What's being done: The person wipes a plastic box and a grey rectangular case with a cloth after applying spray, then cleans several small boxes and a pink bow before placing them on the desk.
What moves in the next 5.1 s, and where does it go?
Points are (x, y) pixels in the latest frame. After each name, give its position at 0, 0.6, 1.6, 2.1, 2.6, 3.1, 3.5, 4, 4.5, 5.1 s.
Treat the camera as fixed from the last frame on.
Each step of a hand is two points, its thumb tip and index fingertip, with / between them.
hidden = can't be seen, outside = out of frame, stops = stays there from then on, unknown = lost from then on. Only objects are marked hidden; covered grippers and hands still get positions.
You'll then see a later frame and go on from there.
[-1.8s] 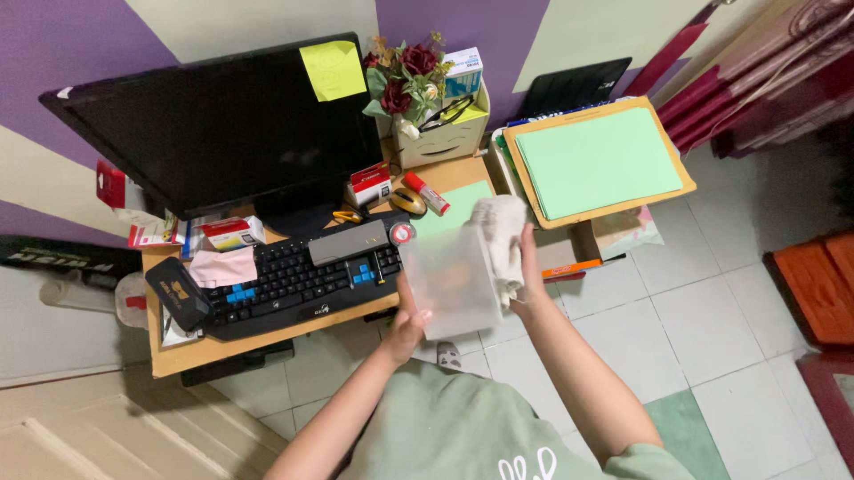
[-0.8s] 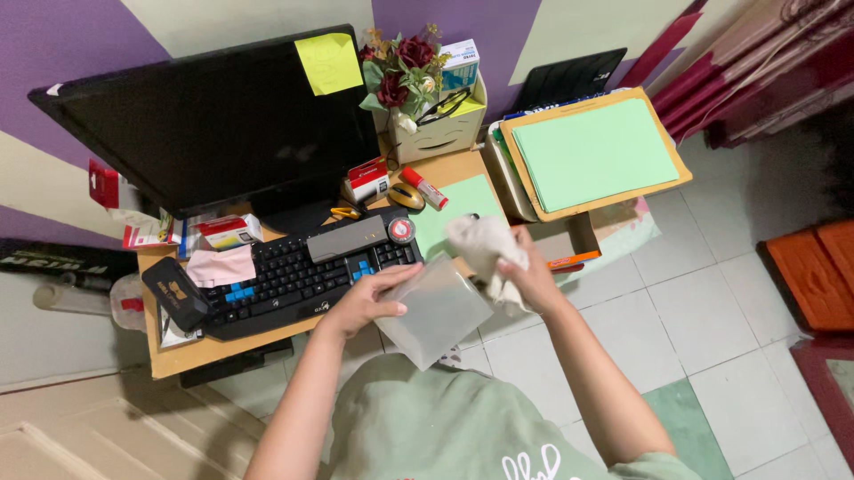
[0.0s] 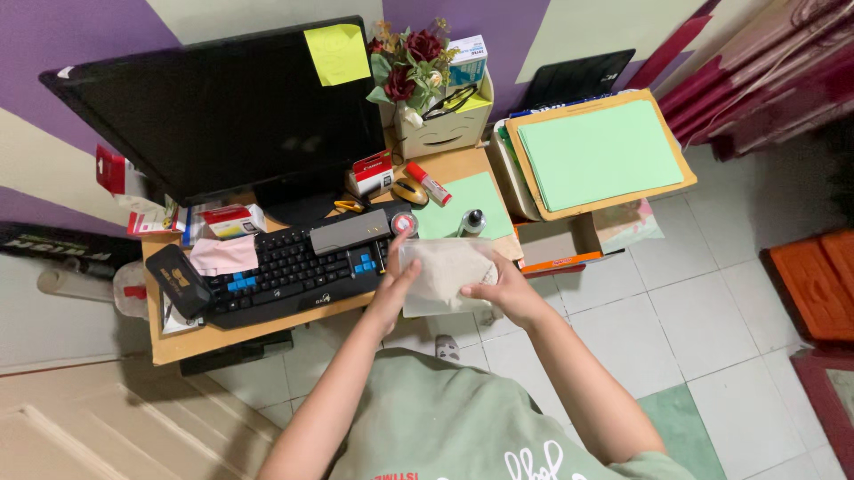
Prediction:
translucent plastic box: (444, 276) (442, 286) (437, 286) (439, 282) (445, 264) (431, 269) (440, 259) (436, 229) (407, 261) (417, 268)
off-white cleaning cloth: (454, 273) (445, 291) (445, 283) (436, 294) (475, 262) (445, 276) (510, 249) (472, 241) (489, 207) (472, 255)
left hand: (419, 260)/(408, 227) (417, 259)/(417, 232) (410, 298)/(412, 243) (408, 249)/(416, 232) (425, 295)/(406, 224) (405, 258)/(395, 209) (402, 249)/(407, 239) (417, 249)/(424, 239) (355, 269)/(398, 256) (372, 267)/(376, 244)
right hand: (465, 295)/(462, 256) (463, 322)/(442, 275) (457, 304)/(448, 273) (450, 342)/(427, 304) (472, 281)/(472, 253) (449, 316)/(431, 269) (487, 250)/(484, 237) (444, 280)/(464, 235) (498, 189)/(494, 171) (449, 273)/(455, 264)

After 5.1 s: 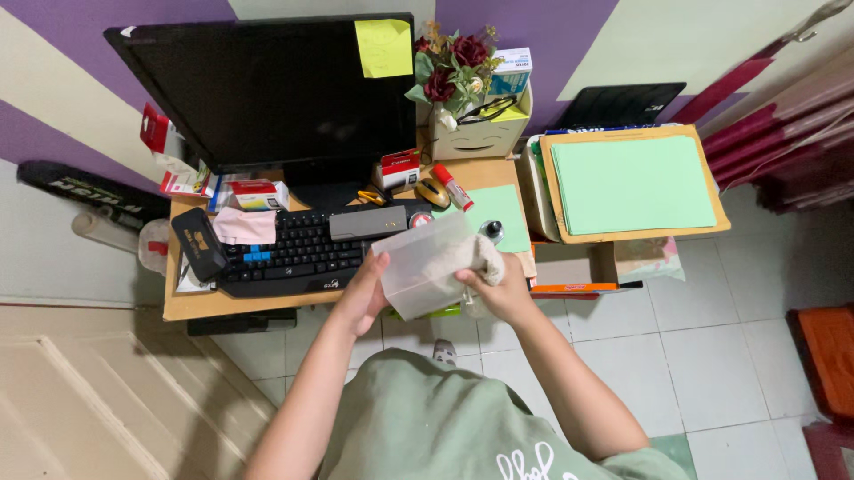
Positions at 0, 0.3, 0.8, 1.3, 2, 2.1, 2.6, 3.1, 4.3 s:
translucent plastic box: (427, 265) (429, 269) (418, 258) (447, 291) (412, 242) (416, 244) (451, 275) (472, 279) (268, 192)
off-white cleaning cloth: (483, 261) (485, 259) (457, 270) (500, 265) (462, 260) (476, 255) (495, 216) (468, 278) (411, 229)
left hand: (383, 257)/(391, 236) (416, 267)/(403, 231) (381, 236)/(382, 219) (446, 316)/(447, 249) (416, 265)/(407, 222) (418, 271)/(407, 223) (435, 334)/(421, 244) (463, 316)/(439, 276) (303, 257)/(265, 201)
right hand: (457, 275)/(465, 268) (463, 248)/(468, 248) (448, 300)/(448, 259) (478, 272)/(480, 252) (435, 307)/(465, 245) (459, 286)/(459, 241) (517, 215)/(471, 216) (465, 247)/(446, 251) (404, 231)/(416, 220)

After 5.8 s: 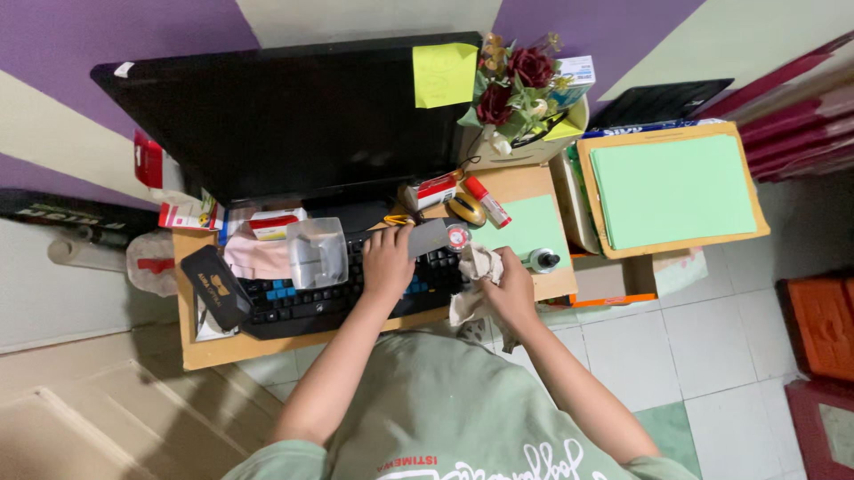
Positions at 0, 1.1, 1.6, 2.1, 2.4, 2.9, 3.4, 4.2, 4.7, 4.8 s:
off-white cleaning cloth: (476, 277) (449, 221) (491, 223) (444, 253) (464, 209) (400, 256) (443, 193) (435, 261) (426, 248) (426, 253)
grey rectangular case: (419, 240) (424, 238) (458, 254) (416, 237) (422, 250) (374, 220) (423, 256) (401, 245) (321, 225) (313, 225)
left hand: (414, 260)/(409, 224) (415, 223)/(413, 199) (453, 249)/(458, 237) (403, 223)/(426, 215) (413, 235)/(416, 206) (354, 207)/(357, 179) (423, 228)/(419, 193) (375, 219)/(406, 214) (312, 207)/(286, 190) (306, 215)/(256, 185)
right hand: (482, 278)/(492, 258) (439, 245)/(450, 214) (500, 220)/(499, 200) (435, 282)/(437, 266) (457, 223)/(464, 210) (405, 271)/(399, 249) (443, 205)/(439, 180) (439, 281)/(426, 263) (424, 256)/(419, 235) (406, 253)/(401, 225)

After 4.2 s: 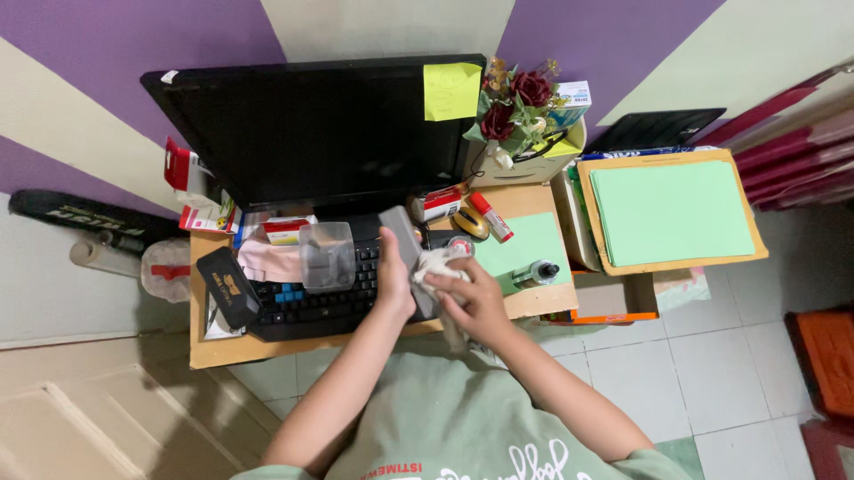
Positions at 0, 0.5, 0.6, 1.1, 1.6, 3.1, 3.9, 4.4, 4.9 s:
translucent plastic box: (327, 256) (328, 253) (328, 252) (328, 249) (333, 258) (317, 234) (325, 232) stops
off-white cleaning cloth: (439, 273) (430, 262) (430, 267) (430, 267) (430, 267) (430, 267) (439, 262) (417, 254) (418, 247)
grey rectangular case: (406, 259) (331, 237) (325, 237) (383, 218) (341, 240) (317, 215) stops
black glasses case: (228, 287) (228, 287) (228, 287) (228, 287) (228, 287) (211, 276) (275, 305) (312, 323) (357, 328)
left hand: (382, 232)/(411, 229) (324, 219)/(300, 203) (318, 226)/(272, 197) (321, 261)/(295, 229) (303, 265)/(313, 238) (255, 284)/(202, 260) (263, 316)/(277, 275) (326, 339)/(304, 294) (370, 358)/(352, 297)
right hand: (442, 293)/(430, 274) (427, 270)/(423, 249) (411, 266)/(406, 239) (399, 229)/(420, 195) (335, 253)/(328, 220) (310, 253)/(308, 214) (426, 276)/(437, 246) (419, 272)/(428, 246) (375, 324)/(376, 287)

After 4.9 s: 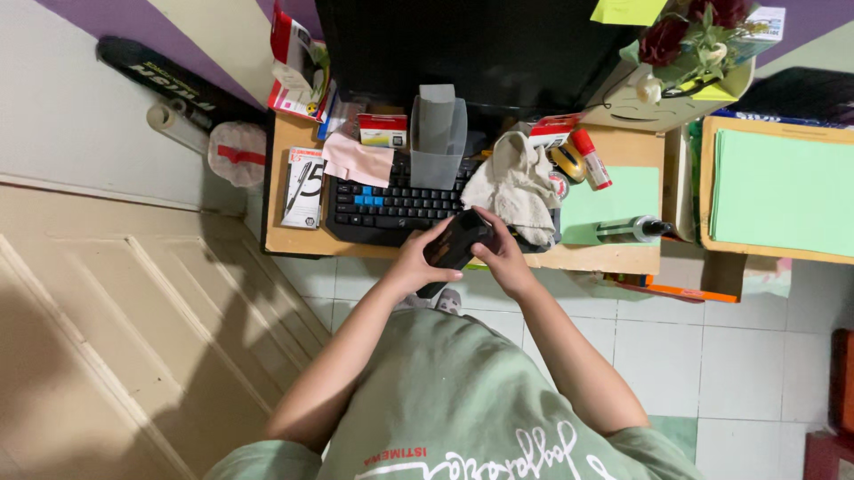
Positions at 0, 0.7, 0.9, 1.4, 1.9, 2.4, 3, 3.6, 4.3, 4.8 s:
translucent plastic box: (438, 145) (438, 145) (438, 145) (438, 145) (438, 145) (438, 145) (438, 145) (435, 142) (516, 144) (516, 147)
off-white cleaning cloth: (515, 187) (515, 187) (515, 187) (515, 187) (509, 188) (530, 187) (590, 171) (604, 172) stops
grey rectangular case: (435, 124) (435, 124) (435, 124) (435, 124) (435, 124) (435, 124) (435, 124) (437, 121) (519, 119) (518, 117)
black glasses case: (454, 248) (472, 211) (479, 208) (447, 227) (441, 236) (453, 241) (426, 250) (364, 237) (342, 204) (308, 198)
left hand: (459, 281)/(451, 217) (458, 229)/(479, 226) (449, 234)/(469, 231) (436, 220)/(414, 205) (432, 226)/(411, 213) (444, 232)/(424, 215) (416, 237)/(395, 219) (354, 226)/(332, 212) (338, 189)/(323, 172) (308, 181)/(294, 162)
right hand: (474, 248)/(476, 212) (509, 223)/(496, 207) (522, 210)/(506, 198) (488, 222)/(475, 212) (539, 212)/(548, 191) (564, 220)/(566, 192) (548, 215)/(573, 188) (447, 172)/(455, 158) (516, 174)/(537, 141) (432, 190)/(433, 162)

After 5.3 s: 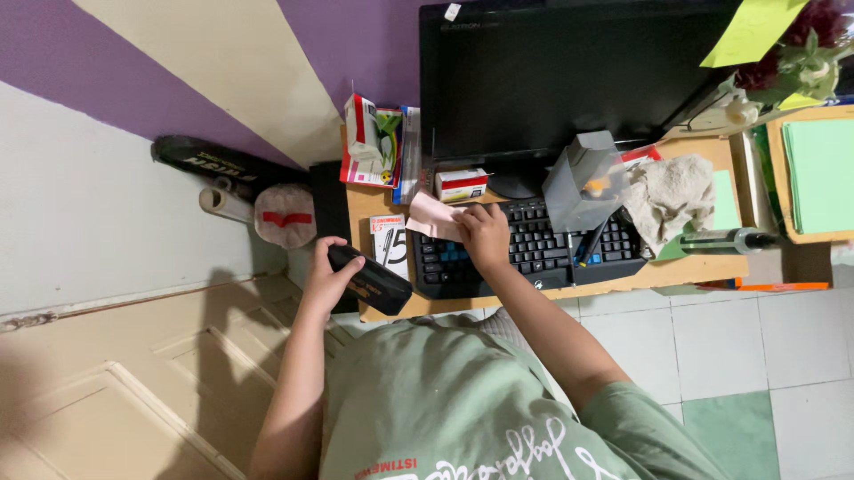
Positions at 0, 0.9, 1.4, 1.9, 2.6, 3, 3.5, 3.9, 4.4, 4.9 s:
black glasses case: (370, 280) (460, 244) (473, 238) stops
pink lens cloth: (436, 217) (541, 249) (557, 256) (561, 257) (557, 268) (546, 267) (560, 248) (555, 244) (548, 236) (573, 233)
left hand: (361, 260)/(343, 244) (503, 238)/(495, 200) (516, 245)/(537, 234) (542, 236)/(535, 234) (551, 259)/(547, 253) (540, 268)/(542, 256) (537, 259)/(539, 246) (532, 248)/(547, 225) (522, 249)/(550, 216) (542, 237)/(566, 219)
right hand: (460, 224)/(455, 216) (558, 260)/(549, 254) (572, 253)/(559, 250) (578, 262)/(570, 257) (580, 250)/(582, 246) (575, 273)/(557, 267) (580, 238)/(579, 236) (619, 225)/(589, 211) (569, 227)/(563, 225) (579, 211)/(553, 206)

